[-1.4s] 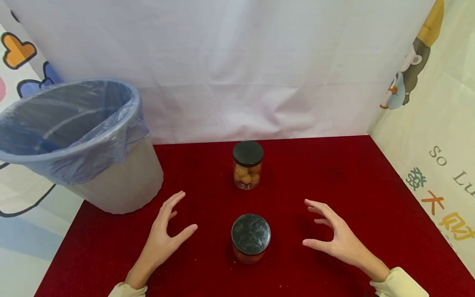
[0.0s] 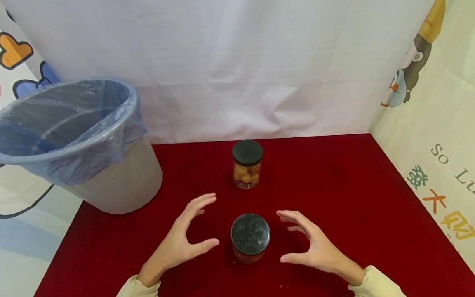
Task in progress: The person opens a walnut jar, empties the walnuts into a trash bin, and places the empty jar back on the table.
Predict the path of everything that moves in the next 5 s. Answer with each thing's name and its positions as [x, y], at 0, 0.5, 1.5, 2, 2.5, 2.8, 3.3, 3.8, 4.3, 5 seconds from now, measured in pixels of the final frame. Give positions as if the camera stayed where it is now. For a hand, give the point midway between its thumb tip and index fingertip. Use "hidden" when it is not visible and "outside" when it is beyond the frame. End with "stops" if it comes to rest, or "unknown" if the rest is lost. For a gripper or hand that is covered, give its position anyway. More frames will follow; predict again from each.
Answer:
clear plastic jar of walnuts: [249, 250] [249, 250] [250, 250] [252, 249] [257, 244] [258, 246] [261, 245] [265, 245] stops
round black jar lid: [250, 233] [250, 233] [250, 234] [248, 235] [248, 233] [247, 237] [244, 237] [244, 238] [241, 236] [244, 240]
left hand: [214, 214] [221, 217] [234, 219] [240, 223] [244, 228] [248, 232] [253, 240] [253, 241] [253, 232] [243, 246]
right hand: [276, 227] [269, 228] [251, 234] [246, 235] [249, 234] [249, 235] [249, 236] [251, 236] [250, 235] [253, 237]

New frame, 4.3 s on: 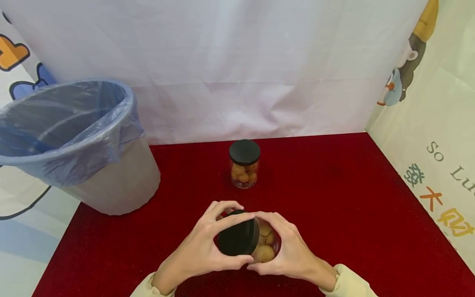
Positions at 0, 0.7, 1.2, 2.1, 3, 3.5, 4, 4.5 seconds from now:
clear plastic jar of walnuts: [262, 242] [265, 244] [267, 248] stops
round black jar lid: [237, 235] [240, 238] [241, 244] [243, 247] stops
left hand: [250, 231] [240, 245] [242, 251] [249, 242] [242, 254] [242, 256] [245, 246] [243, 242]
right hand: [247, 234] [250, 236] [251, 242] stops

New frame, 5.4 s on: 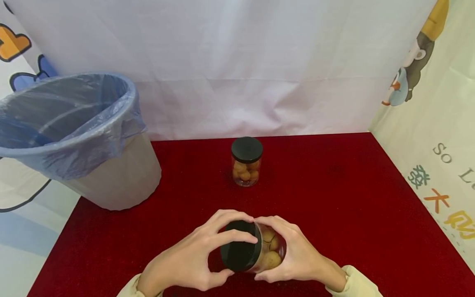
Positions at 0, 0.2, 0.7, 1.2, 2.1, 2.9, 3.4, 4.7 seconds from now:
round black jar lid: [240, 245] [241, 245] [241, 243] [242, 246] [240, 250] [236, 250] [229, 247] [216, 248]
left hand: [241, 253] [243, 247] [246, 238] [238, 249] [242, 257] [242, 245] [238, 243] [226, 243]

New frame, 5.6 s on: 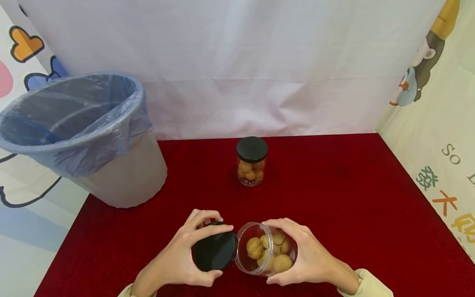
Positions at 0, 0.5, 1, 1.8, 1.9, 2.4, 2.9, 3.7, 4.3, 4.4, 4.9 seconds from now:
clear plastic jar of walnuts: [266, 249] [266, 248] [267, 246] [270, 243] [269, 242] [269, 239] [270, 233] [266, 218] [260, 204] [260, 200] [258, 190]
round black jar lid: [215, 248] [210, 247] [207, 247] [206, 247] [206, 247] [205, 249] [205, 250] [202, 254] stops
left hand: [225, 243] [220, 242] [219, 243] [216, 242] [216, 242] [216, 243] [216, 245] [213, 249] [204, 235] [200, 231] [187, 218]
right hand: [259, 245] [261, 244] [262, 243] [265, 239] [265, 238] [265, 236] [264, 231] [261, 216] [256, 204] [255, 201] [254, 191]

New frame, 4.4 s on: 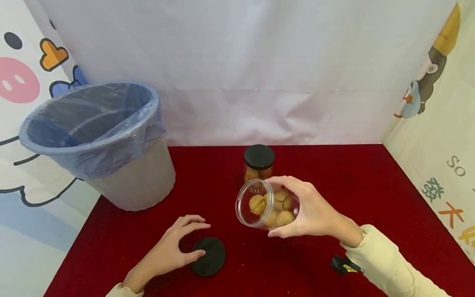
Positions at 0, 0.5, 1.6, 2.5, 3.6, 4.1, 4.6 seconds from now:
clear plastic jar of walnuts: [267, 205] [266, 194] [257, 171] [249, 155] [232, 137] [218, 129] [206, 117]
left hand: [208, 234] [195, 221] [151, 204] [109, 190] [49, 170] [44, 158] [55, 153]
right hand: [263, 205] [262, 195] [254, 174] [246, 157] [228, 140] [216, 134] [205, 122]

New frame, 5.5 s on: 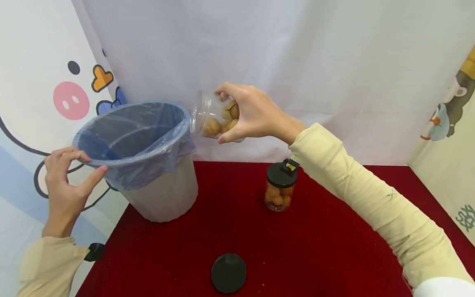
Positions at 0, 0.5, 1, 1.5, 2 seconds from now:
clear plastic jar of walnuts: [218, 116] [208, 109] [192, 107] [184, 105] [181, 105]
right hand: [215, 120] [203, 113] [188, 110] [183, 108] [183, 109]

